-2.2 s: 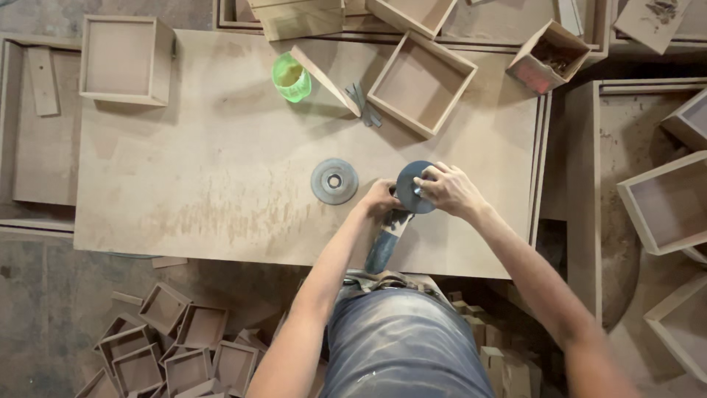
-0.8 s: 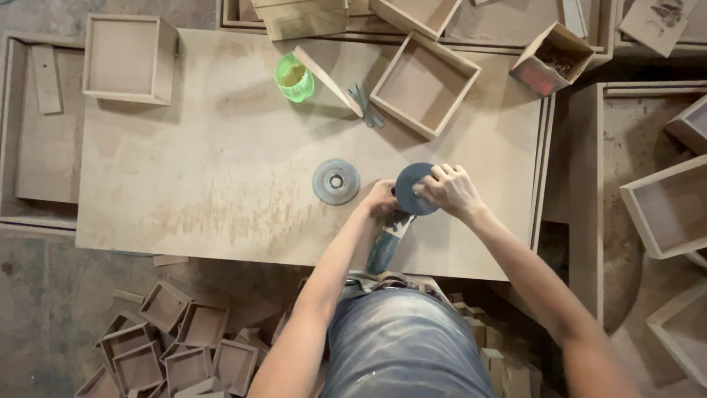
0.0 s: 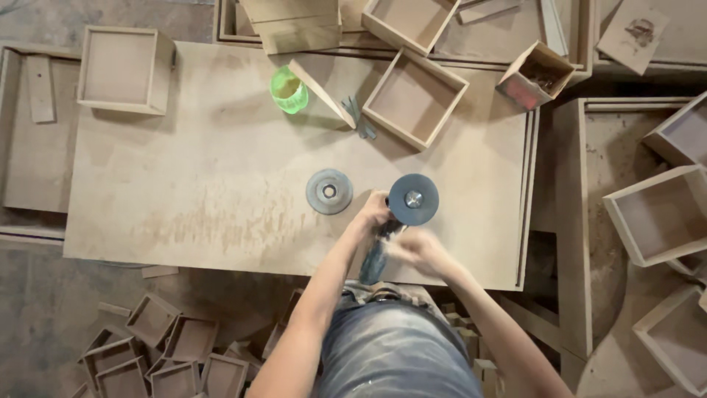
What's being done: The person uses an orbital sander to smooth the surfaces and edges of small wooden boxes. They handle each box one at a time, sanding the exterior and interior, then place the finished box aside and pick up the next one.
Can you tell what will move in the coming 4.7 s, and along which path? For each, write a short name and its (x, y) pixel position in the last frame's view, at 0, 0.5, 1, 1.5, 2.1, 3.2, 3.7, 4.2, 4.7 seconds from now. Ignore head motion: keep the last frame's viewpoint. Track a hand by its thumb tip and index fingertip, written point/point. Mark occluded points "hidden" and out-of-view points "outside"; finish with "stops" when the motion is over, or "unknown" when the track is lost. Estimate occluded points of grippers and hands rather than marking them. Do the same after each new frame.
angle grinder sander with dark disc: (390, 227) (389, 224) (391, 227) (386, 226) (420, 222) (411, 249) (407, 240) (403, 217) (453, 241)
left hand: (403, 215)/(402, 204) (406, 212)/(402, 193) (410, 215)/(406, 197) (405, 214)/(402, 196) (420, 247)/(419, 236) (437, 242)/(435, 225) (434, 228)/(432, 213) (396, 232)/(385, 208) (446, 278)/(444, 261)
right hand: (388, 252)/(399, 254) (397, 246)/(391, 236) (401, 246)/(417, 250) (394, 241)/(395, 251) (450, 217)/(450, 202) (432, 243)/(430, 230) (429, 219)/(432, 209) (485, 229)/(493, 227) (474, 222)/(473, 217)

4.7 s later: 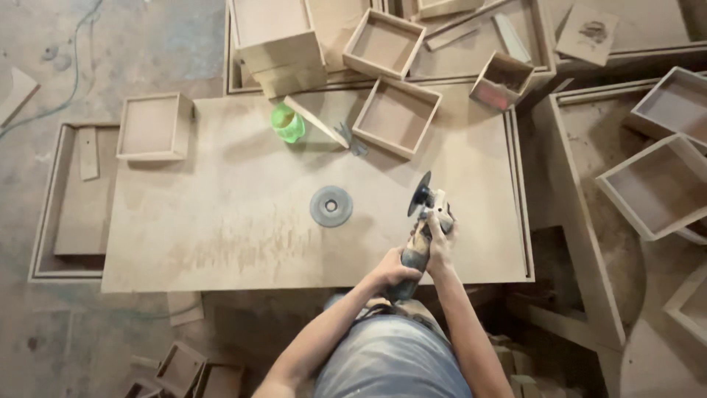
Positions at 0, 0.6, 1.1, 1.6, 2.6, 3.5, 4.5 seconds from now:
angle grinder sander with dark disc: (421, 238) (427, 239) (426, 242) (387, 235) (382, 235) (380, 228) (378, 230)
worn gray sanding disc: (330, 206) (330, 206) (332, 199) (366, 194) (359, 206) stops
left hand: (422, 276)/(421, 262) (422, 280)/(425, 257) (328, 196)/(321, 184) (347, 212)/(351, 208) (344, 225)/(351, 221) (339, 220)/(349, 214) (338, 223)/(349, 212)
right hand: (431, 215)/(433, 212) (429, 220)/(439, 213) (413, 229)/(446, 217) (371, 227)/(403, 213) (368, 223)/(401, 214) (366, 217)/(401, 209) (362, 223)/(397, 213)

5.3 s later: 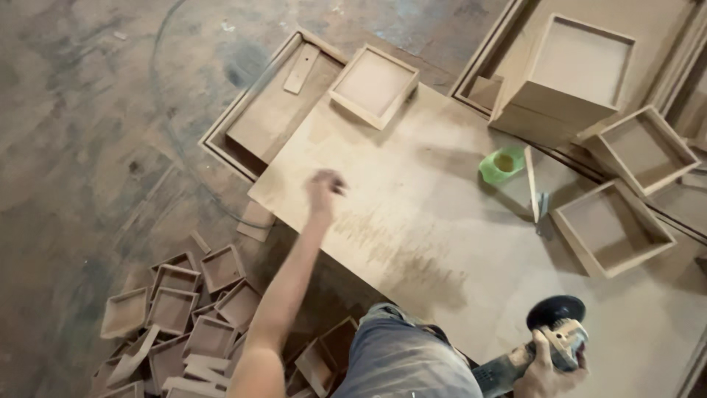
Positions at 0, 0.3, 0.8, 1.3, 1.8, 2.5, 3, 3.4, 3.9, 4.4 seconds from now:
angle grinder sander with dark disc: (539, 348) (548, 349) (557, 381) (565, 396) outside (597, 385) (508, 282) (506, 272) (573, 323) (530, 308)
small square wooden box: hidden hidden (575, 55) (646, 114) (517, 299) (493, 276) (500, 287) (503, 284) (499, 275) (504, 278)
left hand: (332, 173)/(338, 177) (451, 195)/(450, 200) (553, 88)/(559, 80) (633, 81)/(610, 83) (535, 286)/(514, 276) (446, 264)/(464, 239) (458, 260)/(459, 253) (460, 258)/(461, 253) stops
right hand: (538, 334)/(580, 349) (547, 332)/(587, 345) (548, 367)/(581, 393) (569, 383)/outside outside (587, 367)/(635, 372) (489, 296)/(520, 263) (491, 287)/(516, 251) (547, 326)/(594, 309) (515, 321)/(545, 293)

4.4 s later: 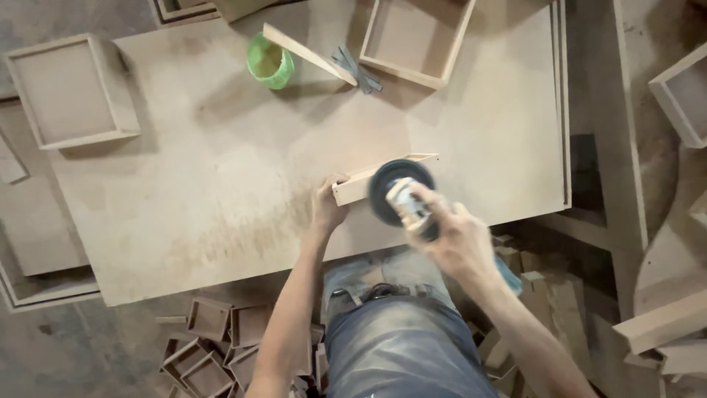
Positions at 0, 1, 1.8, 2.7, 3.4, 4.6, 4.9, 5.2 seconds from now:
angle grinder sander with dark disc: (414, 210) (509, 246) (494, 246) (342, 233) (349, 219) (418, 200) (418, 225) (424, 206)
small square wooden box: (383, 186) (391, 195) (358, 199) (381, 188) (377, 188) (369, 197) (367, 199) (362, 200)
left hand: (349, 190)/(348, 182) (360, 220)/(350, 167) (359, 210)/(354, 184) (327, 196)/(328, 189) (328, 201)/(325, 188) (328, 206)/(323, 195) stops
right hand: (412, 232)/(416, 185) (481, 251)/(526, 215) (467, 249)/(516, 213) (343, 255)/(332, 207) (348, 240)/(343, 190) (408, 221)/(420, 172) (410, 247)/(426, 197) (412, 228)/(432, 181)

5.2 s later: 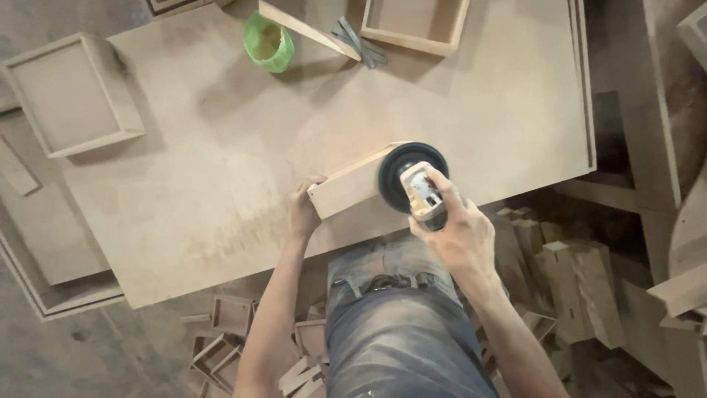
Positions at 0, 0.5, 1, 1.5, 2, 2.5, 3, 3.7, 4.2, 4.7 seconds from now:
angle grinder sander with dark disc: (423, 195) (383, 222) (580, 250) (530, 243) (372, 228) (356, 225) (482, 175) (475, 207) (325, 156) (349, 138)
small square wooden box: (362, 185) (366, 183) (367, 196) (365, 190) (366, 179) (371, 178) (367, 181) (361, 163) (367, 160) (364, 166)
left hand: (325, 193)/(324, 182) (326, 196)/(322, 181) (364, 203)/(355, 183) (330, 229)/(311, 179) (322, 198)/(319, 181) (325, 201)/(321, 188) (326, 202)/(320, 189) (338, 204)/(335, 212) (339, 201)/(336, 209) (341, 207)/(335, 216)
right hand: (412, 218)/(430, 167) (384, 255)/(384, 205) (549, 246)/(612, 222) (502, 245)/(552, 212) (371, 252)/(369, 202) (364, 253)/(348, 200) (466, 200)/(495, 147) (455, 220)/(489, 180) (328, 180)/(316, 133) (351, 162)/(344, 114)

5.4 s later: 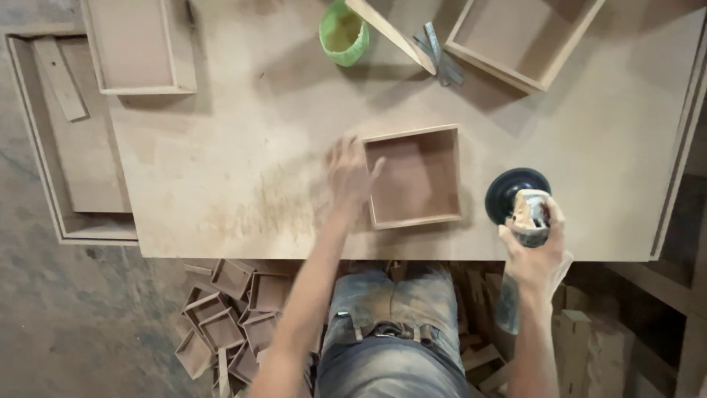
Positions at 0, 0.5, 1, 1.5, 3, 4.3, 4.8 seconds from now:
angle grinder sander with dark disc: (526, 221) (491, 193) (469, 162) (504, 213) (437, 252) (522, 282) (462, 271)
small square wooden box: (413, 178) (437, 188) (435, 192) (435, 195) (460, 177) (457, 181) (418, 162)
left hand: (382, 160)/(359, 140) (399, 169)/(392, 171) (396, 177)/(393, 172) (396, 173)/(391, 177) (424, 148)/(414, 156) (423, 150)/(413, 158) (397, 124)/(413, 101)
right hand: (501, 226)/(546, 197) (470, 206)/(508, 171) (450, 182)/(481, 137) (483, 226)/(521, 194) (424, 271)/(448, 237) (497, 283)/(540, 267) (449, 287)/(471, 258)

